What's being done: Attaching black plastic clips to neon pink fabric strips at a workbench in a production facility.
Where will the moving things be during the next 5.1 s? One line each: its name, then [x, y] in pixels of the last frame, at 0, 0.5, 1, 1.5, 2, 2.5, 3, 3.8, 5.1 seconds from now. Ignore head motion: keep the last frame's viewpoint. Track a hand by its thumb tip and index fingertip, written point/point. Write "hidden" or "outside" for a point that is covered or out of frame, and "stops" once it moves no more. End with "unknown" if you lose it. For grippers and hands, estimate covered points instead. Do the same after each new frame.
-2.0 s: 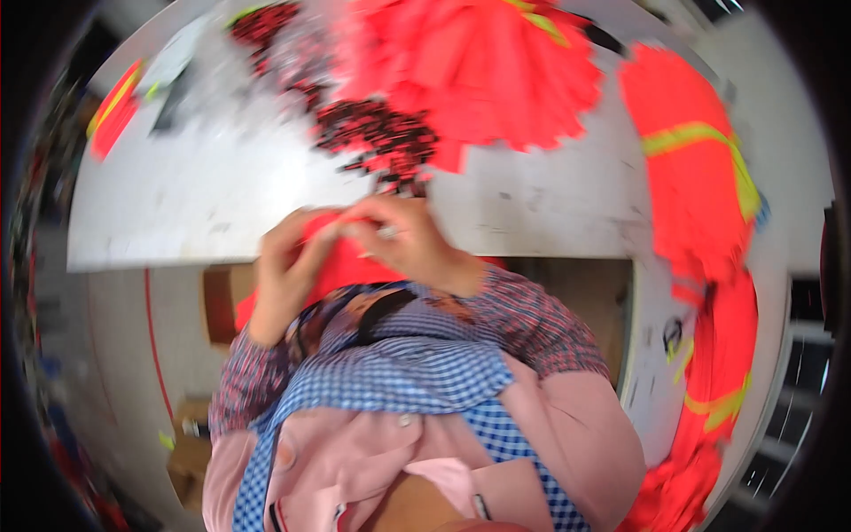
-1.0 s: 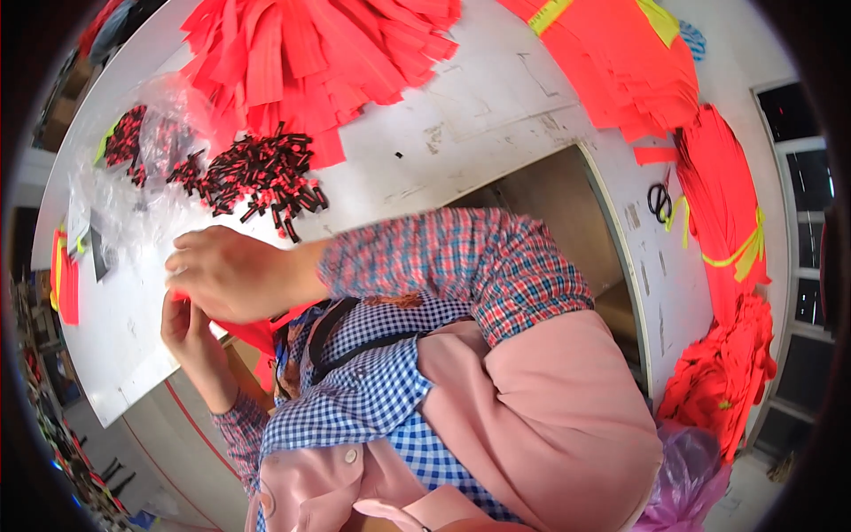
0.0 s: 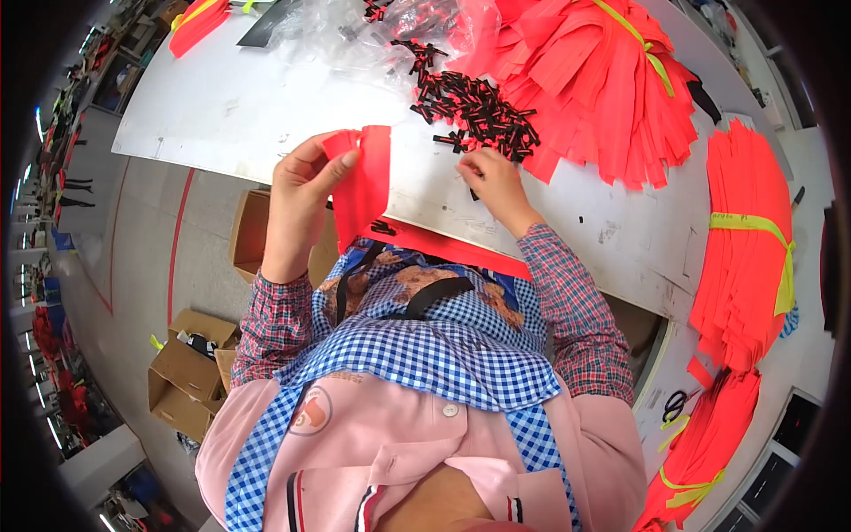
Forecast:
neon pink zipper strip: [360, 193] [400, 197] [412, 207] [417, 207] [421, 200] [405, 212] [402, 222] [409, 224] [421, 243]
black zipper pull clip: [472, 189] [463, 191] [452, 196] [463, 200] [472, 199] [455, 192] [432, 206] [434, 214] [391, 224]
left hand: [351, 153]/[354, 136] [407, 170]/[413, 157] [418, 179]/[427, 166] [413, 173]/[420, 157] [341, 144]/[336, 112] [420, 161]/[437, 140] [413, 161]/[437, 146] [423, 186]/[443, 166] [417, 238]/[434, 218]
right hand: [464, 169]/[465, 167] [468, 147]/[447, 151] [449, 159]/[433, 161] [446, 172]/[440, 159] [458, 165]/[456, 152] [463, 174]/[441, 161] [449, 180]/[439, 173] [445, 191]/[436, 182] [429, 234]/[439, 216]

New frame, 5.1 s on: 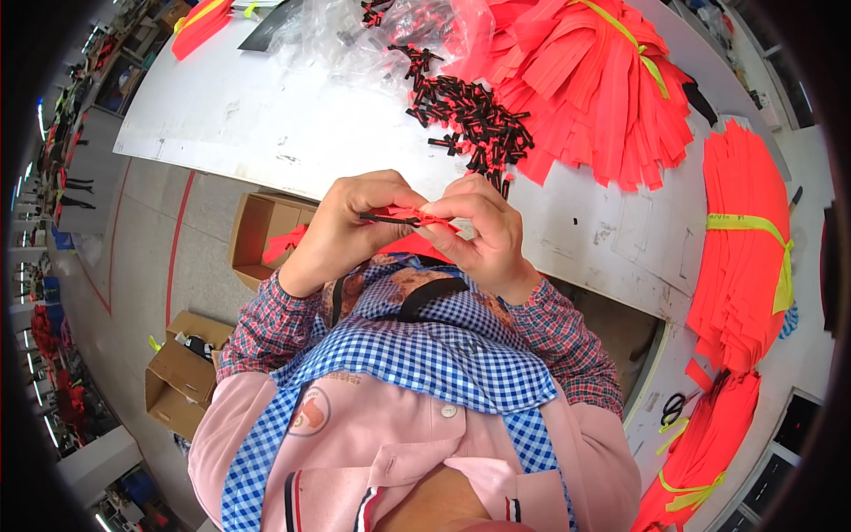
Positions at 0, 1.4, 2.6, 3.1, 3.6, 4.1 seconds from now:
neon pink zipper strip: [412, 237] [246, 136] [427, 228] [429, 233] [406, 225] [385, 215]
left hand: [409, 232]/[425, 212] [267, 197]/[276, 161] [429, 225]/[426, 217] [428, 214]/[430, 198] [409, 220]/[419, 206] [392, 198]/[392, 183]
right hand: [420, 228]/[430, 210] [358, 118]/[312, 83] [436, 204]/[433, 204] [433, 210]/[425, 216] [458, 192]/[454, 194] [464, 174]/[473, 169]

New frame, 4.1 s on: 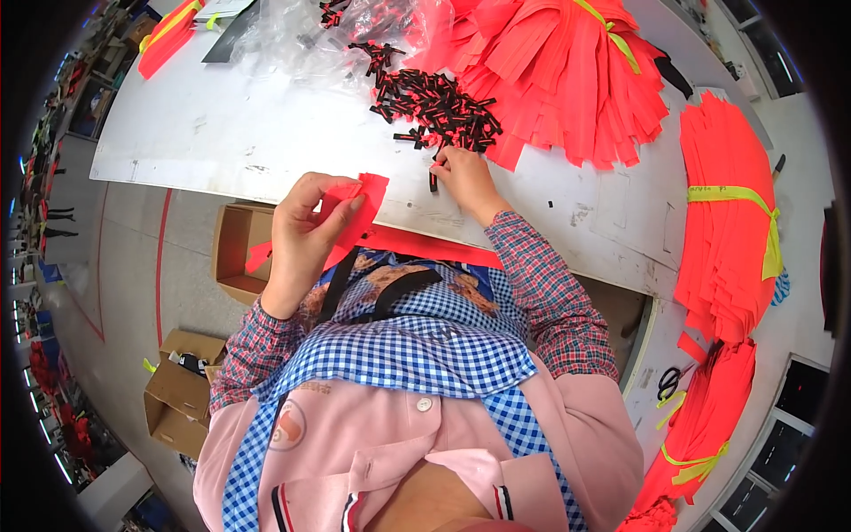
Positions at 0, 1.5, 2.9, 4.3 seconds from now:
neon pink zipper strip: [351, 222] [382, 219] [394, 230] [388, 246]
black zipper pull clip: [433, 178] [408, 215] [383, 233] [413, 264]
left hand: [357, 204]/[355, 189] [397, 198]/[400, 165] [406, 228]/[416, 182] [398, 238]/[406, 226]
right hand: [433, 168]/[442, 163] [422, 188]/[408, 175] [422, 203]/[408, 193] [400, 239]/[412, 226]

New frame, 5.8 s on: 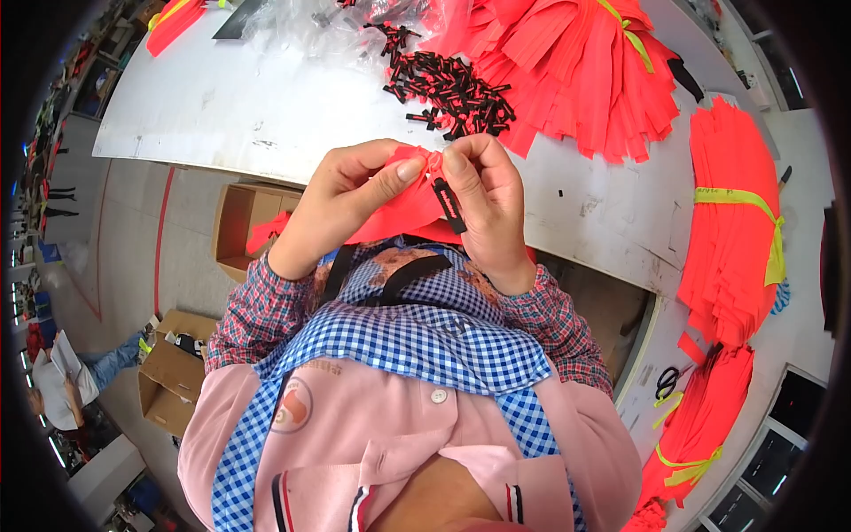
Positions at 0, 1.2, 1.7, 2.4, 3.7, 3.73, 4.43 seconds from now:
neon pink zipper strip: [403, 210] [389, 214] [466, 198] [433, 176] [434, 169] [434, 168] [488, 190]
black zipper pull clip: [448, 205] [449, 199] [489, 235] [421, 227] [448, 212] [448, 213] [417, 241]
left hand: [418, 169]/[430, 170] [455, 159]/[431, 170] [479, 225]/[480, 211] [431, 198]/[441, 194] [428, 194]/[440, 183] [427, 195]/[440, 184] [423, 220]/[418, 212]
right hand: [448, 156]/[443, 159] [469, 141]/[460, 151] [565, 121]/[541, 103] [540, 118]/[525, 118] [461, 165]/[449, 149] [463, 165]/[451, 148] [635, 152]/[625, 138]

